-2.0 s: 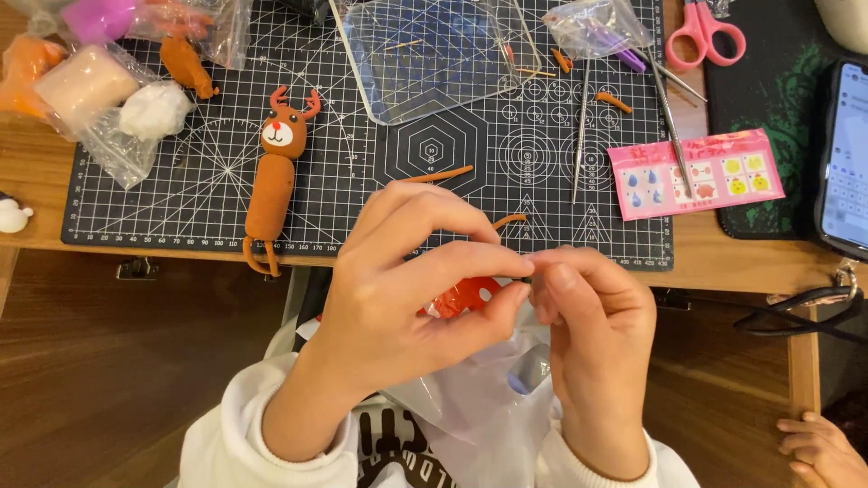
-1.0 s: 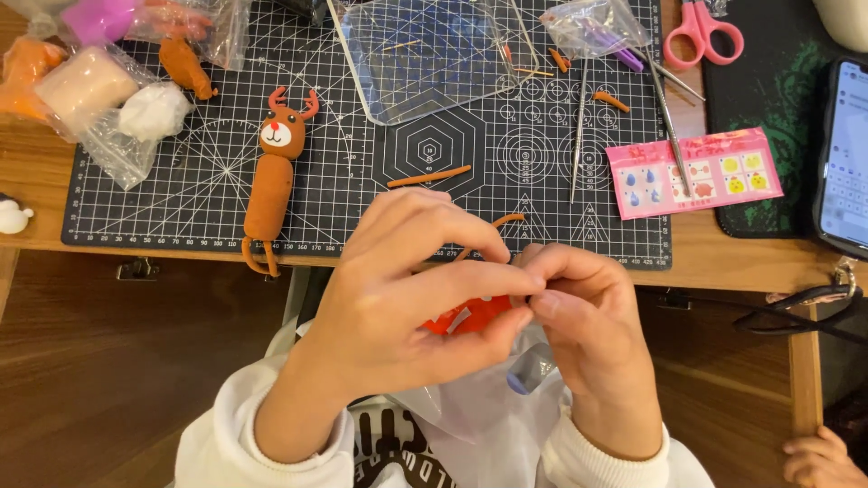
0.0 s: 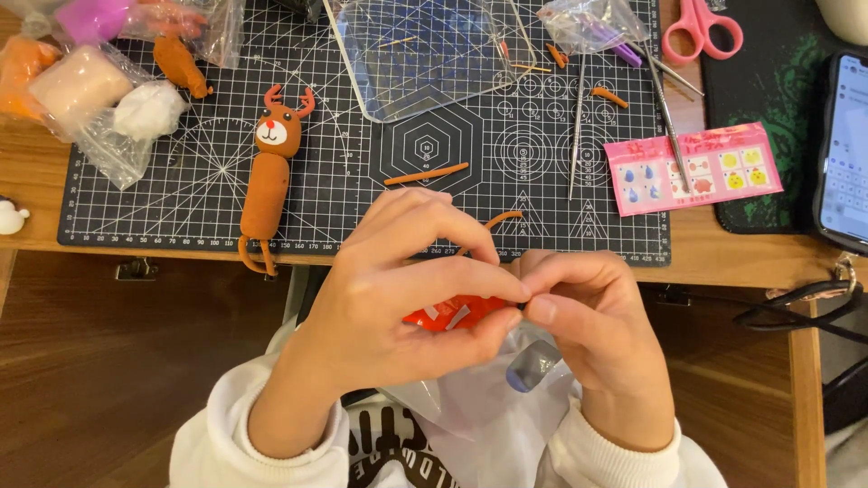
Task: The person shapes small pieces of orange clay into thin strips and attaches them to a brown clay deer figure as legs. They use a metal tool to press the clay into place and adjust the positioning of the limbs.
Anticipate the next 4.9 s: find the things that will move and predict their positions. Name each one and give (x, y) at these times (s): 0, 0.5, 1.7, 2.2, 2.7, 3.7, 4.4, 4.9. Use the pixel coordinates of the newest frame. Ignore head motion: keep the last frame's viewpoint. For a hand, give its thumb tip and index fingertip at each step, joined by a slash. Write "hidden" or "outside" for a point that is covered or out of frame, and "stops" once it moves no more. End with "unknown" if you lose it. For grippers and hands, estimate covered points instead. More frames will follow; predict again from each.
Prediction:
straight thin orange clay strip: (426, 175) (426, 175) (511, 267) (510, 272) (513, 278) (512, 286) (513, 294) (458, 274)
tiny black clay piece: (521, 306) (518, 305) (538, 271) (534, 277) (531, 281) (534, 289) hidden hidden
left hand: (511, 293)/(519, 291) (514, 292)/(517, 292) (493, 261)/(487, 260) (493, 268)/(488, 268) (496, 270)/(487, 275) (495, 281)/(486, 281) (499, 284)/(487, 287) (429, 284)/(442, 268)
right hand: (530, 305)/(518, 301) (532, 306)/(513, 302) (538, 267)/(556, 268) (530, 276)/(551, 271) (527, 279)/(549, 274) (522, 290)/(549, 272) (516, 283)/(529, 281) (457, 292)/(462, 251)

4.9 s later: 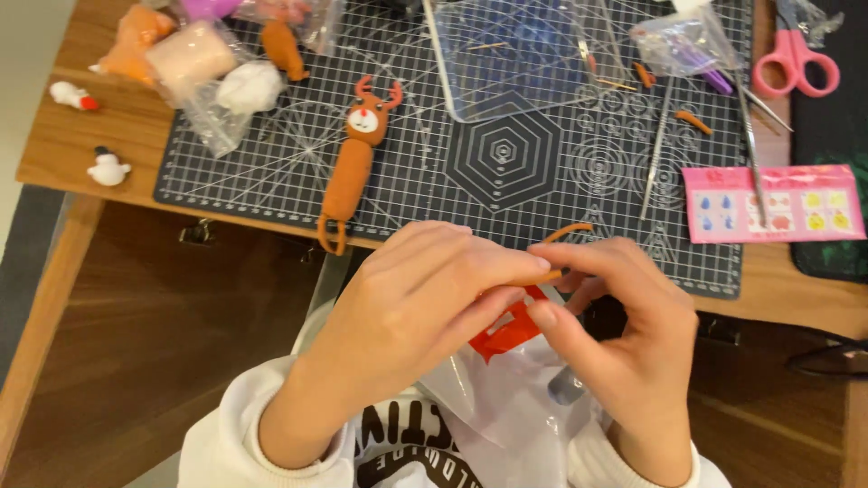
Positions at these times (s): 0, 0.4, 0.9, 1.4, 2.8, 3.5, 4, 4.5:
brown clay deer figure: (355, 157) (355, 157) (364, 168) (273, 158) (455, 236) (458, 257) (401, 259) (393, 257)
metal ball-tip sculpting tool: (656, 149) (656, 149) (656, 149) (656, 149) (658, 388) (621, 373) (556, 304) (544, 307)
straight thin orange clay strip: (549, 275) (505, 266) (511, 184) stops
left hand: (517, 282)/(538, 268) (434, 262)/(416, 209) (361, 205)/(344, 172) (280, 244)/(293, 190) (475, 325)/(403, 288) (429, 336)/(501, 264) (437, 338)/(438, 248) (432, 337)/(425, 240)
right hand: (533, 294)/(540, 255) (520, 235)/(524, 245) (567, 192)/(586, 159) (648, 144)/(679, 132) (674, 378)/(646, 369) (675, 487)/(635, 417) (560, 334)/(536, 277) (551, 330)/(519, 282)

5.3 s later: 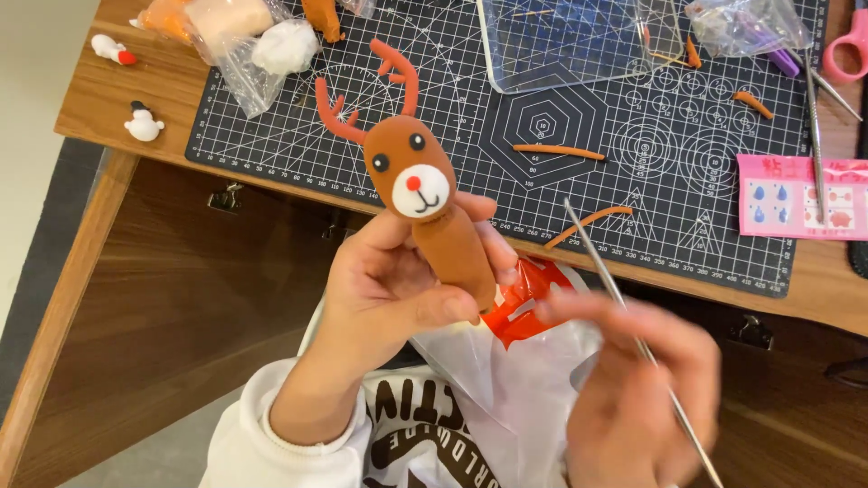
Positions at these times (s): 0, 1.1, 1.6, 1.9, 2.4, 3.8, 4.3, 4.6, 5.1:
brown clay deer figure: (434, 211) (480, 242) (538, 266) (551, 256) (556, 254) (463, 270) (469, 276) (462, 278) (461, 258)
metal ball-tip sculpting tool: (640, 342) (681, 318) (605, 224) (626, 229) (621, 226) (752, 374) (651, 399) (632, 418) (538, 413)
left hand: (466, 300)/(484, 211) (523, 309)/(505, 262) (548, 350)/(545, 286) (554, 326)/(549, 261) (536, 294)/(549, 246) (470, 308)/(516, 250) (464, 307)/(535, 268) (455, 302)/(534, 267) (484, 298)/(504, 236)
right hand: (628, 354)/(620, 323) (675, 342)/(643, 333) (567, 289)/(588, 216) (564, 254)/(626, 237) (581, 270)/(621, 240) (772, 478)/(761, 383) outside/(656, 424) outside/(642, 434) (539, 445)/(533, 415)

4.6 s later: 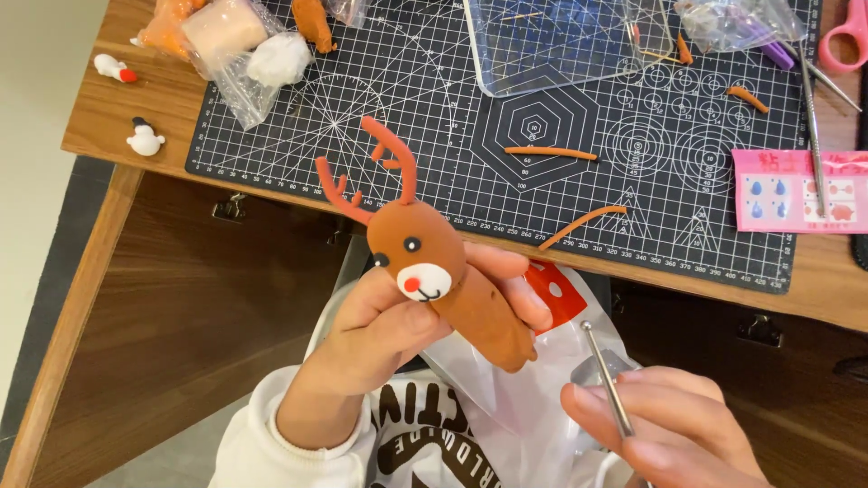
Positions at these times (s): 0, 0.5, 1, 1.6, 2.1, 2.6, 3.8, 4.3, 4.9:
brown clay deer figure: (445, 282) (443, 263) (440, 279) (443, 285) (449, 289) (452, 288) (476, 217) (483, 224) (481, 223)
metal ball-tip sculpting tool: (623, 420) (531, 415) (520, 399) (522, 396) (525, 396) (525, 400) (577, 382) (527, 388) (526, 384)
left hand: (436, 306)/(519, 269) (465, 302)/(487, 239) (476, 316)/(479, 248) (482, 319)/(481, 246) (489, 330)/(483, 249) (492, 325)/(484, 251) (478, 275)/(504, 255) (508, 280)/(494, 208) (511, 281)/(482, 202)
right hand: outside/(632, 436) (532, 448)/(524, 418) (535, 403)/(505, 403) (543, 405)/(507, 397) (545, 402)/(507, 394) (539, 414)/(478, 394) (566, 361)/(539, 349) (516, 372)/(505, 374) (514, 364)/(504, 369)

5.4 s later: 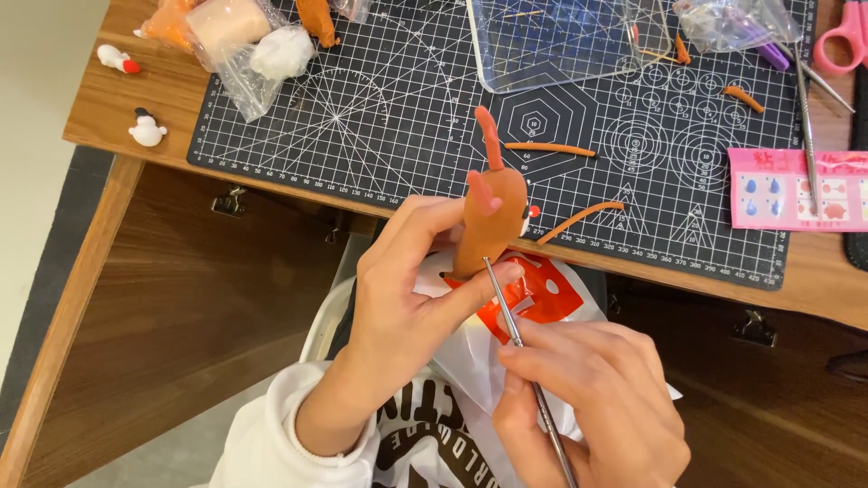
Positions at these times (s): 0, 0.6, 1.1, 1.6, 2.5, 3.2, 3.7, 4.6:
brown clay deer figure: (490, 222) (492, 221) (471, 203) (429, 193) (438, 203) (459, 220) (468, 222) (453, 202)
metal ball-tip sculpting tool: (532, 374) (539, 377) (699, 350) (680, 138) stops
straight thin orange clay strip: (549, 146) (549, 146) (549, 146) (549, 146) (514, 269) (537, 264) (540, 267) (521, 257)
tiny black clay piece: (595, 155) (595, 155) (595, 155) (595, 155) hidden hidden hidden (552, 294)
left hand: (509, 269)/(490, 209) (510, 269)/(487, 207) (494, 262)/(468, 182) (448, 254)/(453, 175) (446, 273)/(461, 207) (460, 290)/(473, 213) (471, 291)/(480, 213) (472, 280)/(469, 202)
right hand: (515, 354)/(504, 353) (529, 352)/(515, 356) (684, 293)/(671, 289) (666, 163)/(710, 122) (512, 277)/(539, 227) (514, 248)/(517, 222) (504, 257)/(523, 227) (608, 247)/(565, 188)

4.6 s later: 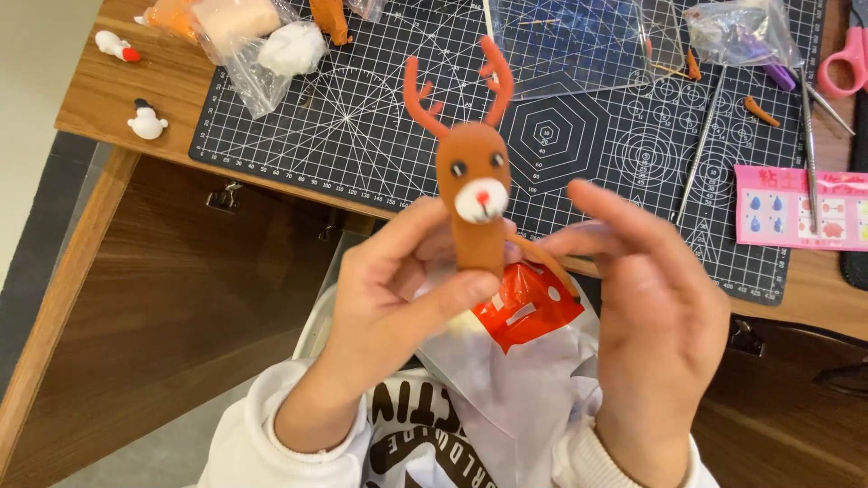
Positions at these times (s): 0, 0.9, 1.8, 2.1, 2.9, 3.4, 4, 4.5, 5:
brown clay deer figure: (476, 203) (489, 213) (510, 230) (509, 236) (525, 251) (521, 247) (499, 254) (468, 210) (468, 216)
straight thin orange clay strip: (548, 262) (526, 256) (541, 265) (554, 276) (587, 304) hidden hidden (503, 242) hidden
curved thin orange clay strip: (607, 226) (607, 226) (607, 226) (607, 226) (607, 226) (607, 226) (607, 226) (593, 233) (527, 300)
left hand: (493, 284)/(491, 204) (496, 297)/(500, 217) (505, 310)/(520, 235) (507, 312)/(513, 232) (515, 316)/(524, 239) (517, 316)/(524, 243) (500, 317)/(503, 247) (490, 287)/(476, 210) (506, 287)/(466, 214)
right hand: (638, 254)/(587, 194) (521, 271)/(535, 238) (539, 269)/(552, 248) (541, 276)/(543, 258) (544, 271)/(551, 265) (551, 277)/(554, 265) (548, 292)/(560, 224) (574, 257)/(573, 237) (515, 305)/(536, 299)

